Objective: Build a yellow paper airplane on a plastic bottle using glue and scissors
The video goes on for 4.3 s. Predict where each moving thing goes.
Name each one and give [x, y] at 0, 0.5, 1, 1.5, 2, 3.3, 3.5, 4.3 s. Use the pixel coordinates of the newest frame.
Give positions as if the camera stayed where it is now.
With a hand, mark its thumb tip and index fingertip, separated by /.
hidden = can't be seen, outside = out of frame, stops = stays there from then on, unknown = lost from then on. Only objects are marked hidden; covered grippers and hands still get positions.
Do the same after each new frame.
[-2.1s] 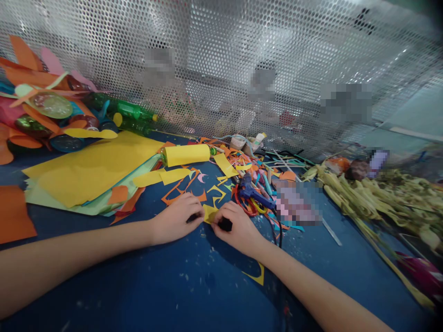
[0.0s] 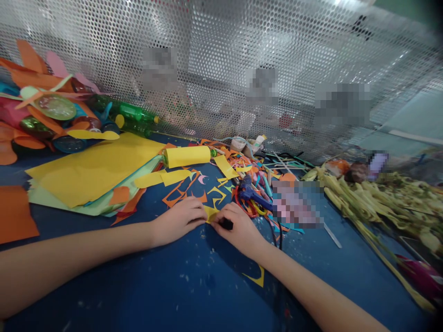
left hand: [208, 221]/[208, 224] [208, 220]/[207, 224] [207, 220]/[209, 225] [207, 222]/[208, 224] [206, 219]/[209, 223] [205, 217]/[210, 219] [205, 217]/[209, 222] [194, 217]/[208, 214]

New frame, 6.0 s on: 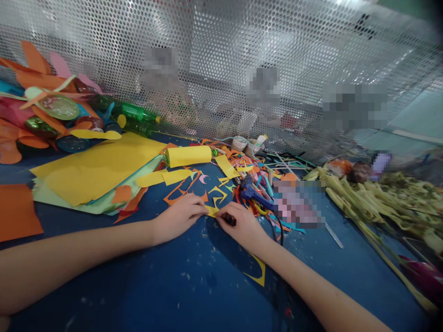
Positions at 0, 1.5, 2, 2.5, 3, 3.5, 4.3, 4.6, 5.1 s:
small yellow paper piece: [212, 211] [213, 210] [214, 211] [221, 222] [218, 218] [217, 208] stops
left hand: [203, 214]/[209, 216] [208, 213]/[211, 213] [211, 211]/[211, 213] [203, 224]/[216, 222] [206, 228]/[216, 228] [215, 211]/[216, 214] [213, 207]/[217, 212] [213, 205]/[215, 209] [214, 208]/[216, 208]
right hand: [221, 218]/[217, 220] [222, 216]/[216, 216] [222, 214]/[218, 213] [224, 203]/[222, 226] [217, 219]/[220, 223] [221, 213]/[221, 215] [220, 213]/[222, 215] [220, 211]/[221, 210] [219, 212]/[219, 212]

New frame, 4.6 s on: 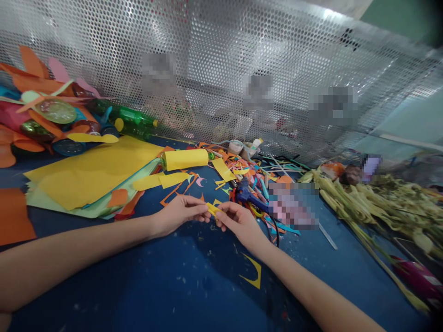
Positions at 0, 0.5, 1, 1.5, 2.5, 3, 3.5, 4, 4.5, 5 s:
right hand: [215, 213]/[217, 213] [215, 214]/[215, 214] [214, 217]/[214, 215] [212, 220]/[211, 217] [211, 220]/[211, 219] [211, 220]/[211, 219] [211, 219]/[211, 216] [211, 221]/[210, 218] [210, 222]/[209, 219] [230, 206]/[226, 201]

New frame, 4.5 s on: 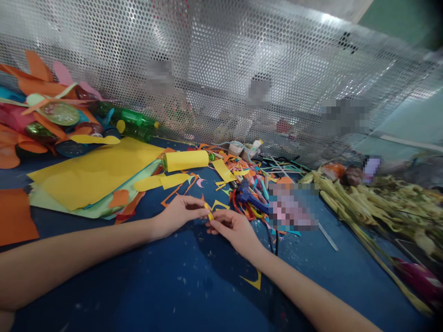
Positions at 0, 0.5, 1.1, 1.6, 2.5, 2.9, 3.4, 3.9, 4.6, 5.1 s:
small yellow paper piece: [209, 212] [208, 209] [205, 204] [200, 198] [203, 203] [203, 203] [203, 203] [203, 203] [202, 201] [199, 197]
blue hot glue gun: [250, 197] [250, 197] [249, 190] [232, 206] [228, 207] [228, 208] [229, 209] [229, 209] [227, 211] [227, 213]
left hand: [210, 213]/[210, 213] [209, 209]/[209, 212] [207, 203]/[205, 206] [201, 199]/[201, 199] [203, 202]/[205, 201] [203, 202]/[206, 201] [204, 203]/[207, 203] [204, 203]/[207, 202] [203, 201]/[205, 201] [201, 197]/[203, 196]
right hand: [211, 223]/[209, 219] [230, 206]/[226, 202] [249, 200]/[252, 192] [229, 210]/[229, 218] [224, 212]/[225, 212] [224, 213]/[225, 211] [223, 214]/[225, 212] [222, 214]/[225, 213] [222, 216]/[224, 214] [222, 217]/[224, 218]

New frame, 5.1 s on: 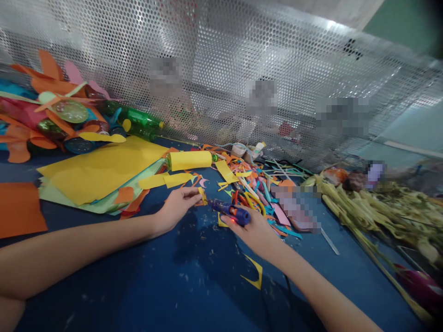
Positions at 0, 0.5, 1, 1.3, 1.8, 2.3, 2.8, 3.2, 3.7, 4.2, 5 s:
small yellow paper piece: [203, 196] [203, 195] [205, 197] [207, 200] [209, 203] [214, 211] [213, 212] [215, 213] [217, 213] [217, 214] [214, 208]
blue hot glue gun: [232, 211] [232, 211] [257, 189] [248, 194] [250, 200] stops
left hand: [205, 196]/[206, 195] [203, 196]/[207, 195] [207, 197]/[209, 196] [208, 200]/[208, 200] [211, 203]/[210, 204] [215, 215]/[215, 213] [215, 215]/[216, 212] [214, 215]/[215, 213] [214, 214]/[214, 213] [213, 212]/[214, 214] [214, 212]/[212, 201]
right hand: [225, 216]/[226, 217] [226, 216]/[227, 217] [248, 192]/[252, 186] [243, 198]/[248, 190] [239, 201]/[239, 198] [215, 221]/[215, 218] [218, 219]/[216, 223] [220, 217]/[217, 212] [222, 217]/[219, 215] [222, 216]/[221, 218] [225, 213]/[223, 214]

